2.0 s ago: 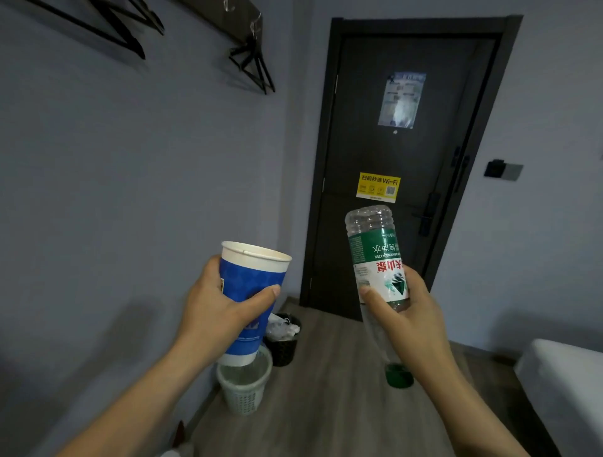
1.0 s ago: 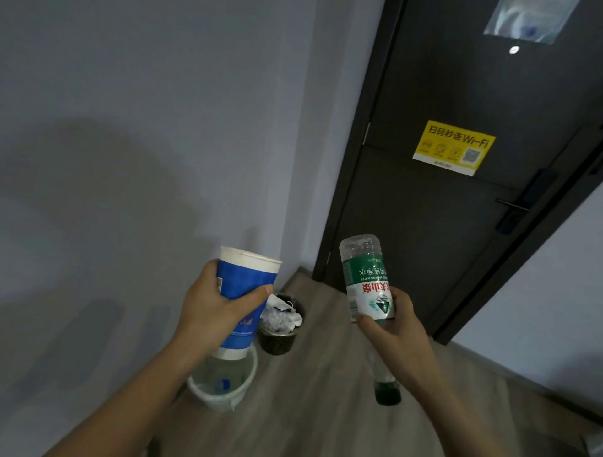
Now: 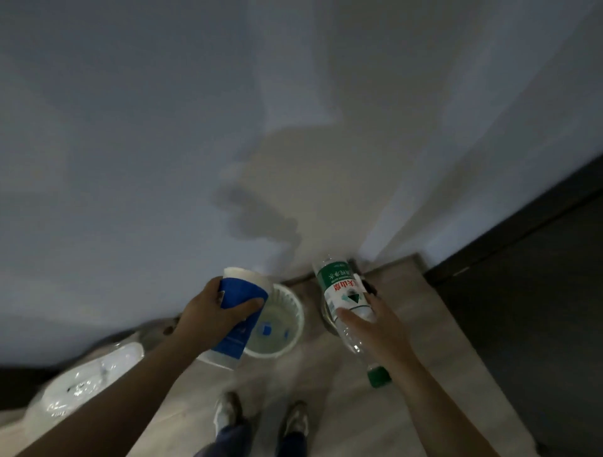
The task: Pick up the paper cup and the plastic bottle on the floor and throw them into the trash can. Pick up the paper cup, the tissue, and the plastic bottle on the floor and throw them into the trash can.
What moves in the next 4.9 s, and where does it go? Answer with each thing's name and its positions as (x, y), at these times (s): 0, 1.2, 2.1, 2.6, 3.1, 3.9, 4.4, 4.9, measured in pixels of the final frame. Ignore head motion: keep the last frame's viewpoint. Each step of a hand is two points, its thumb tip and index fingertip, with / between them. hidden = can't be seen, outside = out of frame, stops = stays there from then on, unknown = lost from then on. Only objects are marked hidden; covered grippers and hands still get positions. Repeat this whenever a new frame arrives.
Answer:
blue paper cup: (236, 317) (231, 356) (255, 335) (326, 314) (347, 307) (347, 307) hidden hidden
clear plastic bottle with green cap and label: (350, 316) (301, 356) (275, 325) (275, 325) (275, 325) (275, 325) hidden hidden
left hand: (259, 297)/(229, 278) (243, 341)/(227, 334) (266, 329)/(256, 314) (337, 312)/(327, 301) (344, 320)/(341, 309) (310, 274)/(313, 258) (270, 69)/outside unknown
right hand: (338, 310)/(350, 296) (279, 341)/(290, 336) (299, 337)/(309, 330) (352, 345)/(361, 342) (365, 353)/(375, 350) (359, 297)/(364, 277) (383, 77)/(384, 4) unknown

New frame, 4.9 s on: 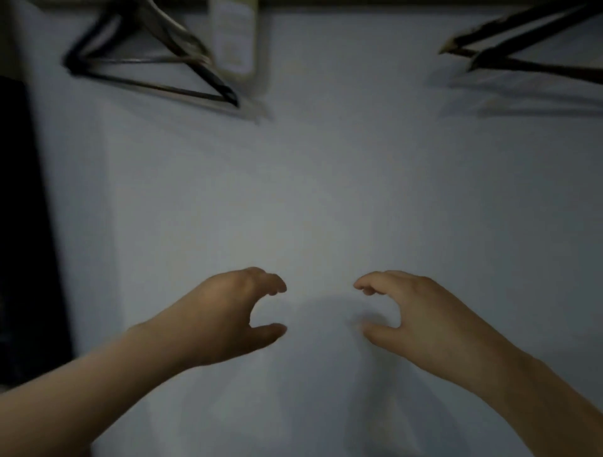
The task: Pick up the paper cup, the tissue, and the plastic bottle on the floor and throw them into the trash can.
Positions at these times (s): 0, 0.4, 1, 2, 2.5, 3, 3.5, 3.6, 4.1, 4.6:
left hand: (291, 326)/(296, 283) outside unknown
right hand: (354, 320)/(345, 279) outside unknown

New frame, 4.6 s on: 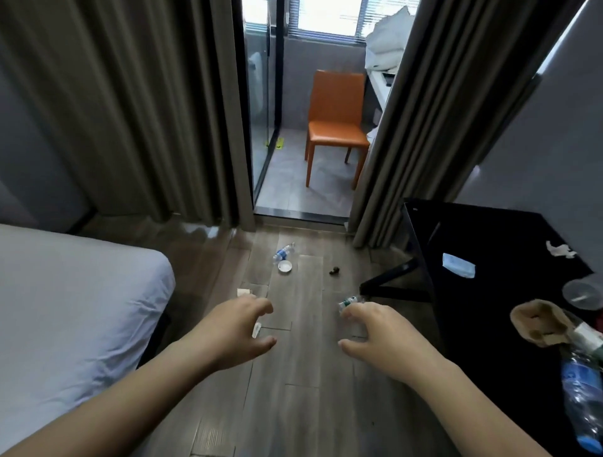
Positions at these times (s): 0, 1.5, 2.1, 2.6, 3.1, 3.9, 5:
white paper cup with red stripe: (244, 293) (244, 293) (244, 293) (244, 293) (244, 293) (275, 297) (303, 295)
crumpled white tissue: (256, 330) (256, 330) (252, 335) (254, 316) (250, 305) (279, 302) (307, 301)
left hand: (281, 335)/(277, 308) (273, 287)/(268, 285) (257, 330)/(250, 325) (253, 314)/(251, 314) (252, 310)/(247, 285) (279, 301)/(274, 295) (307, 300)/(303, 294)
right hand: (337, 337)/(337, 309) (299, 278)/(301, 275) (276, 312)/(274, 306) (281, 310)/(279, 304) (284, 309)/(281, 303) (307, 304)/(310, 299) (342, 301)/(362, 304)

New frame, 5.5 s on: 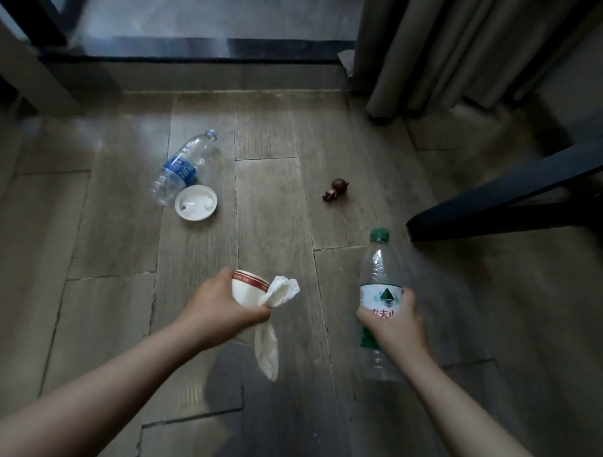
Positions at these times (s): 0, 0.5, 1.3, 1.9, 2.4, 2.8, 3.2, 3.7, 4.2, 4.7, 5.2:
clear plastic bottle with green cap and label: (381, 303) outside hidden hidden hidden hidden hidden hidden hidden hidden hidden

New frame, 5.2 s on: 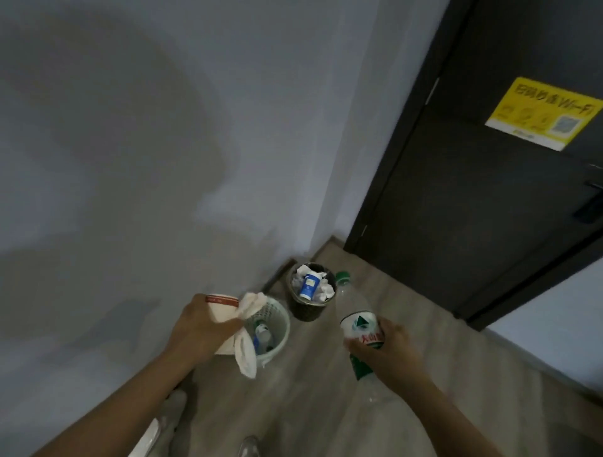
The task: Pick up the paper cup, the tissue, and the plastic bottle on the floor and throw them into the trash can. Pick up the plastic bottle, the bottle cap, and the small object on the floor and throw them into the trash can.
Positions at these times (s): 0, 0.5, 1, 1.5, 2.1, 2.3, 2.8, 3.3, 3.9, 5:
white paper cup with red stripe: (222, 320) (222, 281) (231, 295) (264, 283) (318, 267) (326, 271) (325, 273) (325, 256) hidden hidden
crumpled white tissue: (245, 330) (239, 287) (244, 298) (272, 290) (324, 278) (331, 281) (328, 282) (329, 266) hidden hidden
clear plastic bottle with green cap and label: (361, 332) (306, 323) (261, 330) (253, 325) (253, 325) (253, 325) (253, 325) (253, 325) (253, 325) hidden
left hand: (246, 316)/(223, 306) (236, 288)/(213, 285) (236, 306)/(221, 303) (269, 293)/(254, 289) (324, 275)/(312, 271) (330, 278)/(320, 274) (327, 282)/(316, 273) (318, 283)/(311, 271) (269, 215)/(259, 196) unknown
right hand: (344, 341)/(361, 325) (293, 300)/(307, 290) (265, 305)/(272, 299) (310, 298)/(312, 293) (346, 285)/(347, 282) (351, 285)/(354, 283) (352, 290)/(354, 288) (349, 280)/(347, 273) (300, 215)/(289, 197) unknown

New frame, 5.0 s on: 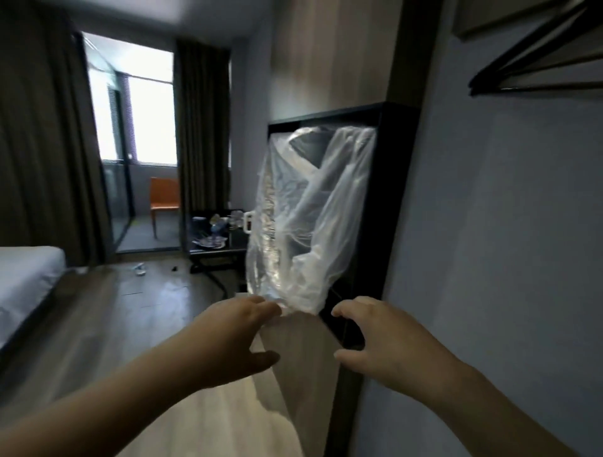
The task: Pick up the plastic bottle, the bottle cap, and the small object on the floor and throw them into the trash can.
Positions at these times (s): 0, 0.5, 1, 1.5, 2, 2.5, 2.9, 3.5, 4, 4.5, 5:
left hand: (286, 355)/(295, 311) (52, 313)/(66, 279) (76, 266)/(80, 247) (99, 235)/(100, 224) (86, 215)/(87, 208) (100, 203)/(101, 199) (106, 197)/(106, 193) (110, 196)/(112, 194) (124, 196)/(124, 194) (130, 198)/(130, 198) (134, 209)/(133, 210)
right hand: (329, 348)/(324, 308) (111, 296)/(114, 269) (114, 257)/(114, 240) (128, 231)/(126, 221) (110, 216)/(110, 208) (120, 205)/(122, 199) (125, 198)/(126, 194) (125, 195)/(128, 194) (140, 197)/(143, 197) (147, 200)/(149, 200) (151, 209)/(153, 210)

